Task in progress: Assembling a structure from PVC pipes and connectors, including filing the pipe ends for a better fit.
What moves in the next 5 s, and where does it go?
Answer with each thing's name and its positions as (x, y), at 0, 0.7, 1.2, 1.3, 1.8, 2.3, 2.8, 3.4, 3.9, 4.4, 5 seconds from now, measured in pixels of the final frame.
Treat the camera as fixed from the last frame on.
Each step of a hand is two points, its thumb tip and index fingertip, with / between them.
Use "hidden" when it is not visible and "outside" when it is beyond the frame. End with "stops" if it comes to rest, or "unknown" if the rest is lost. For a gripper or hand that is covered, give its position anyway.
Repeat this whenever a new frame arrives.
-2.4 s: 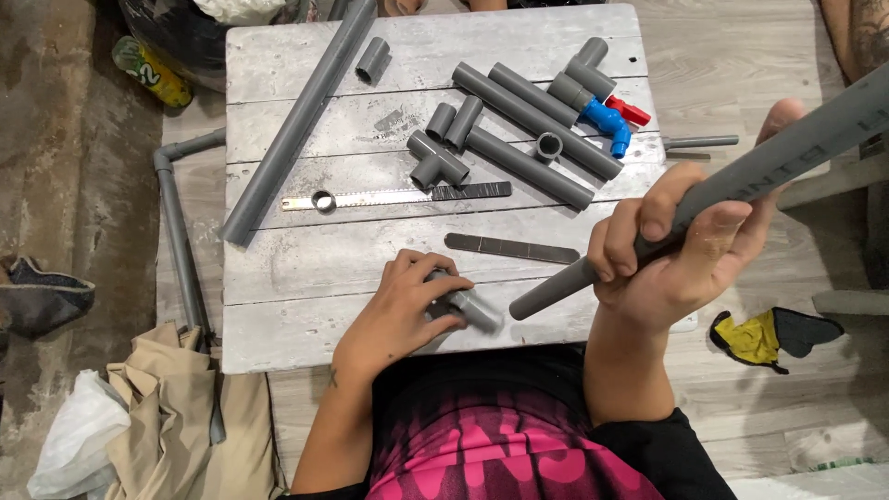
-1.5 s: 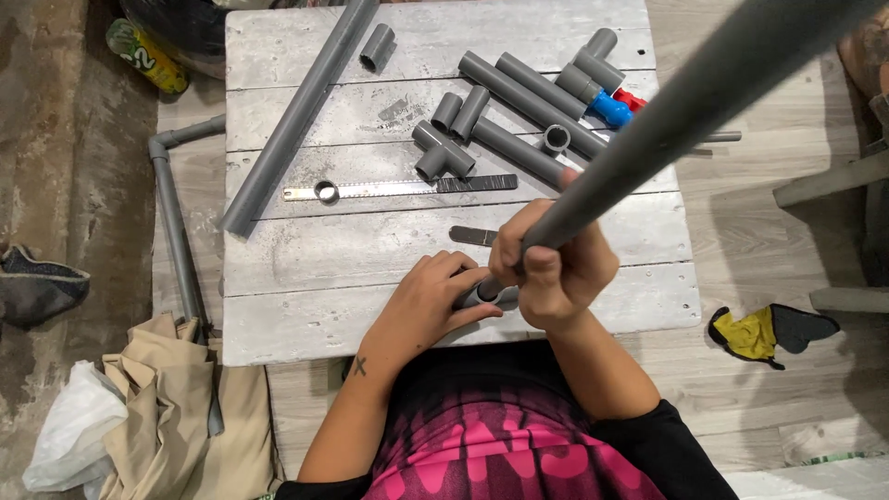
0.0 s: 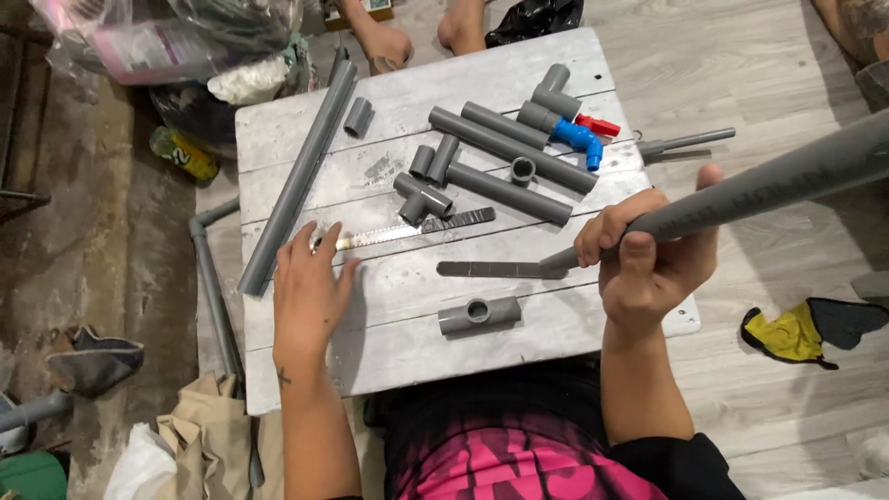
long thin gray PVC pipe: (722, 203) (737, 218) (712, 263) (709, 262) (674, 239) (682, 246) (755, 231) (777, 217) (788, 215) (763, 208) (742, 180)
small gray PVC ring: (321, 246) (469, 289) (477, 310) (477, 311) (481, 309) (476, 312) (449, 272) (429, 263) stops
short gray PVC tube: (443, 158) (443, 158) (443, 158) (443, 158) (443, 158) (443, 158) (443, 158) (443, 158) (450, 147) (479, 187) (510, 262)
stubby gray PVC offcut: (422, 160) (422, 160) (422, 160) (422, 160) (422, 160) (422, 160) (422, 160) (422, 160) (425, 141) (390, 117) (390, 117)
left hand: (355, 264)/(338, 227) (472, 310)/(469, 286) (481, 334)/(466, 308) (482, 334)/(470, 305) (484, 328)/(478, 295) (489, 332)/(484, 300) (459, 288)/(460, 272) (447, 270)/(443, 231) (439, 173)/(458, 131) (468, 202)/(497, 178) (506, 283)/(530, 255)
right hand: (638, 230)/(712, 166) (630, 260)/(720, 178) (690, 296)/(783, 204) (689, 296)/(779, 206) (587, 281)/(657, 200) (627, 278)/(702, 199) (774, 230)/(869, 183) (786, 200)/(864, 151) (767, 215)/(839, 161) (712, 225)/(796, 160) (682, 169)/(788, 96)

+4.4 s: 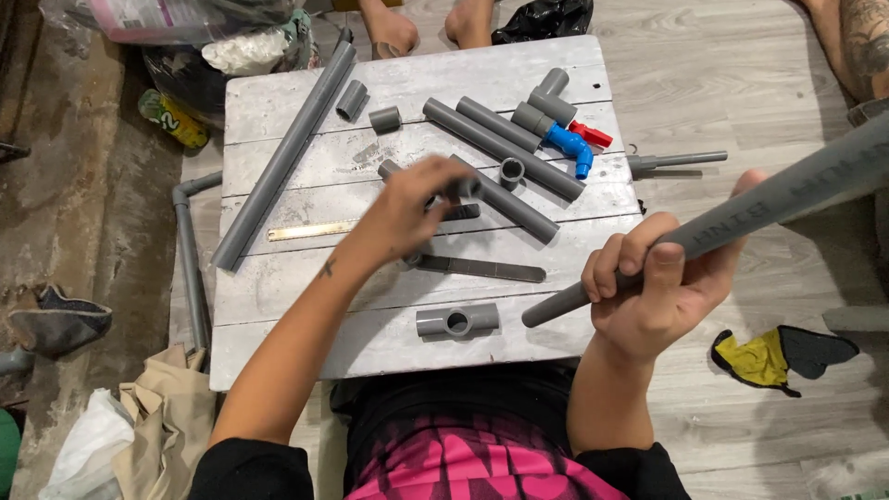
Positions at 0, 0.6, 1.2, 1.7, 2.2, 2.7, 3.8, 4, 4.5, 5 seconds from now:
long thin gray PVC pipe: (722, 228) (702, 198) (682, 214) (622, 193) (704, 275) (706, 241) (693, 219) (695, 218) (734, 242) (742, 222)
short gray PVC tube: (458, 186) (474, 262) (465, 262) (462, 264) (453, 209) (403, 163) stops
stubby gray PVC offcut: (385, 119) (385, 119) (385, 119) (385, 119) (385, 119) (374, 114) (470, 258) (468, 259) (466, 242) (435, 243)
left hand: (447, 200)/(476, 179) (476, 283)/(499, 258) (481, 286)/(503, 257) (484, 289)/(500, 258) (460, 218)/(475, 192) (407, 133)/(404, 100) (495, 280)/(516, 253) (495, 280)/(519, 253) (483, 254)/(503, 229) (475, 146)/(479, 136)
right hand: (672, 240)/(758, 182) (644, 183)/(752, 119) (604, 193)/(722, 131) (565, 217)/(650, 140) (679, 290)/(789, 267) (648, 243)/(779, 189) (656, 228)/(786, 174) (655, 233)/(786, 183) (703, 236)/(842, 186) (744, 228)/(885, 179)

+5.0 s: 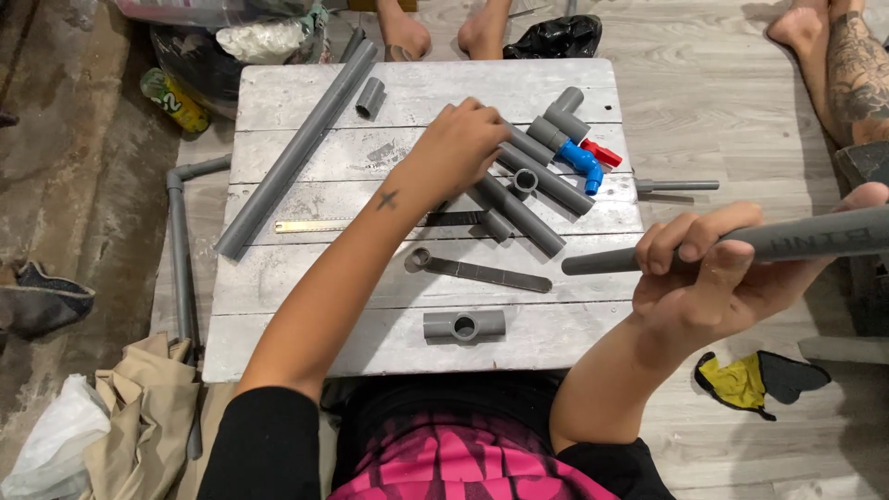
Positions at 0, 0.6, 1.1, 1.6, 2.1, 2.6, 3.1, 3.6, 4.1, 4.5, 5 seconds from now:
long thin gray PVC pipe: (764, 243) (752, 228) (757, 232) (763, 233) (764, 243) (814, 208) (818, 218) (676, 223) (649, 214) stops
gray PVC tee with trimmed branch: (464, 326) (464, 326) (464, 326) (464, 326) (464, 326) (464, 326) (464, 326) (464, 326) (467, 318) (466, 311) (449, 305)
medium gray PVC pipe piece: (517, 137) (516, 146) (530, 161) (484, 233) (491, 243) (468, 191) (373, 168) (366, 175) stops
left hand: (497, 152)/(502, 143) (488, 151)/(505, 150) (509, 161)/(519, 149) (487, 238)/(507, 218) (494, 266)/(515, 242) (467, 208)/(484, 184) (379, 181)/(379, 156) (437, 277)/(436, 251) (468, 332)/(471, 295) (469, 326)/(470, 289) (455, 319)/(453, 286)
right hand: (768, 248)/outside (775, 240)/outside (790, 239)/outside (782, 247)/outside (786, 248)/(888, 227) (875, 221)/(865, 234) (790, 288)/(836, 249) (684, 335)/(699, 313) (733, 309)/(737, 283) (522, 283)/(518, 261) (527, 272)/(529, 271)

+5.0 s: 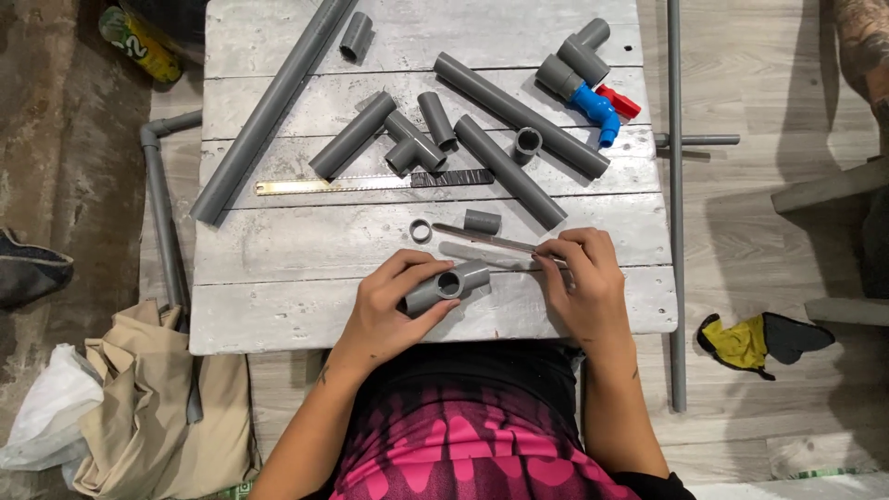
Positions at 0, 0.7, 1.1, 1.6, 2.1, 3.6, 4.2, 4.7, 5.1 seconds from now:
gray PVC tee with trimmed branch: (447, 285) (415, 279) (384, 285) (410, 287) (393, 278) (394, 287) (391, 286) (394, 284) (390, 276)
flat dark file: (503, 243) (488, 265) (439, 274) (461, 253) (421, 289) (421, 285) (413, 278) stops
left hand: (455, 302)/(453, 267) (439, 288)/(421, 263) (405, 298)/(389, 269) (391, 301)/(395, 260) (401, 290)/(372, 258) (417, 294)/(395, 254) (413, 287)/(392, 253) (416, 290)/(391, 252) (411, 286)/(391, 244)
right hand: (534, 249)/(536, 249) (515, 281)/(513, 287) (469, 284)/(464, 274) (485, 278)/(465, 251) (441, 312)/(419, 285) (438, 321)/(411, 276) (435, 323)/(412, 276) (429, 313)/(407, 265) (429, 316)/(408, 261)

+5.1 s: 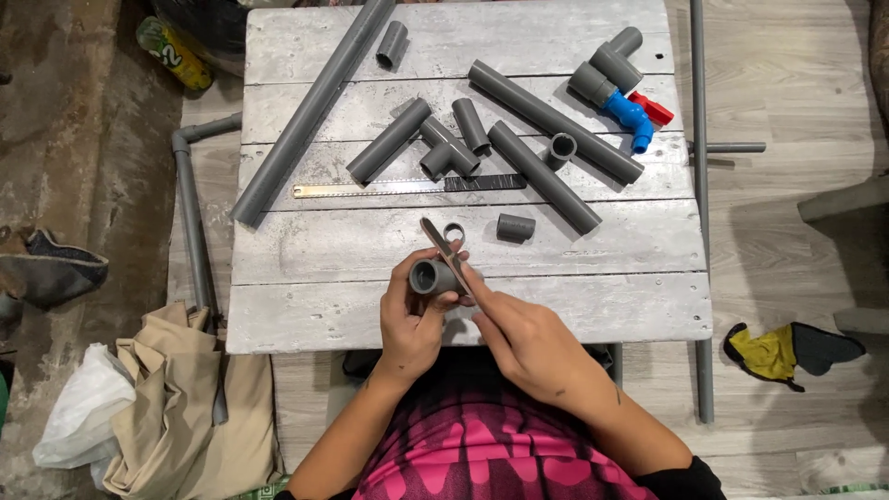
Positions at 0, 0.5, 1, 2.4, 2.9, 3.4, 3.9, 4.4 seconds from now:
gray PVC tee with trimmed branch: (435, 276) (444, 278) (450, 284) (432, 274) (464, 297) (435, 276) (426, 269) (454, 293)
left hand: (459, 287)/(439, 245) (443, 281)/(437, 245) (472, 297)/(449, 262) (458, 290)/(432, 264) (476, 302)/(466, 272) (458, 288)/(435, 261) (459, 290)/(437, 261) (464, 307)/(446, 280)

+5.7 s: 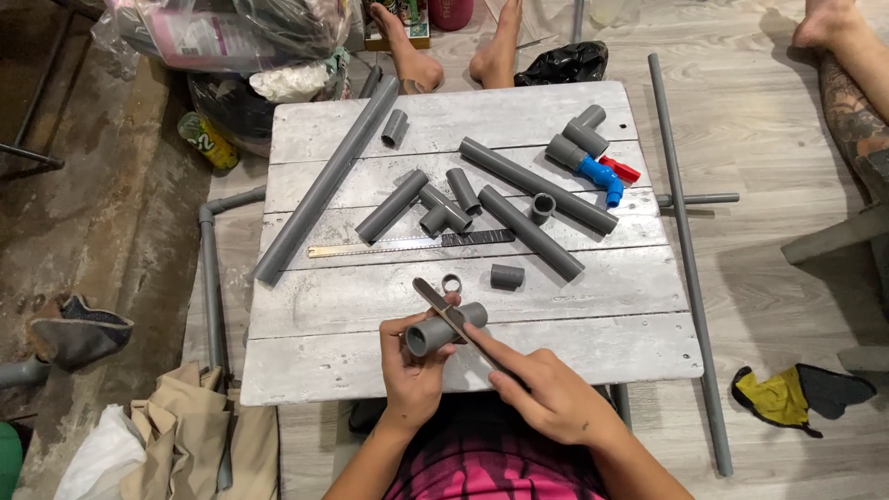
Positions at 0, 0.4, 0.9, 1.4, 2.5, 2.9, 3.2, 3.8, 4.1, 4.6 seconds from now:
gray PVC tee with trimmed branch: (446, 328) (452, 334) (439, 326) (456, 345) (432, 326) (451, 345) (427, 323) (458, 339) (455, 337) (451, 335)
flat dark file: (463, 328) (455, 327) (453, 321) (452, 313) (447, 321) (457, 322) (451, 332) (455, 322) (475, 307) (476, 313)
left hand: (461, 349)/(429, 322) (465, 352)/(434, 327) (458, 348)/(431, 325) (467, 365)/(451, 333) (457, 351)/(427, 325) (468, 361)/(444, 336) (450, 343)/(421, 319) (471, 357)/(447, 334) (464, 359)/(438, 325) (454, 359)/(427, 325)
right hand: (495, 375)/(465, 322) (490, 378)/(462, 323) (484, 381)/(458, 321) (480, 376)/(452, 309) (476, 388)/(452, 317) (482, 390)/(457, 315) (480, 397)/(453, 323) (484, 380)/(455, 316) (515, 361)/(484, 308) (509, 373)/(485, 314)

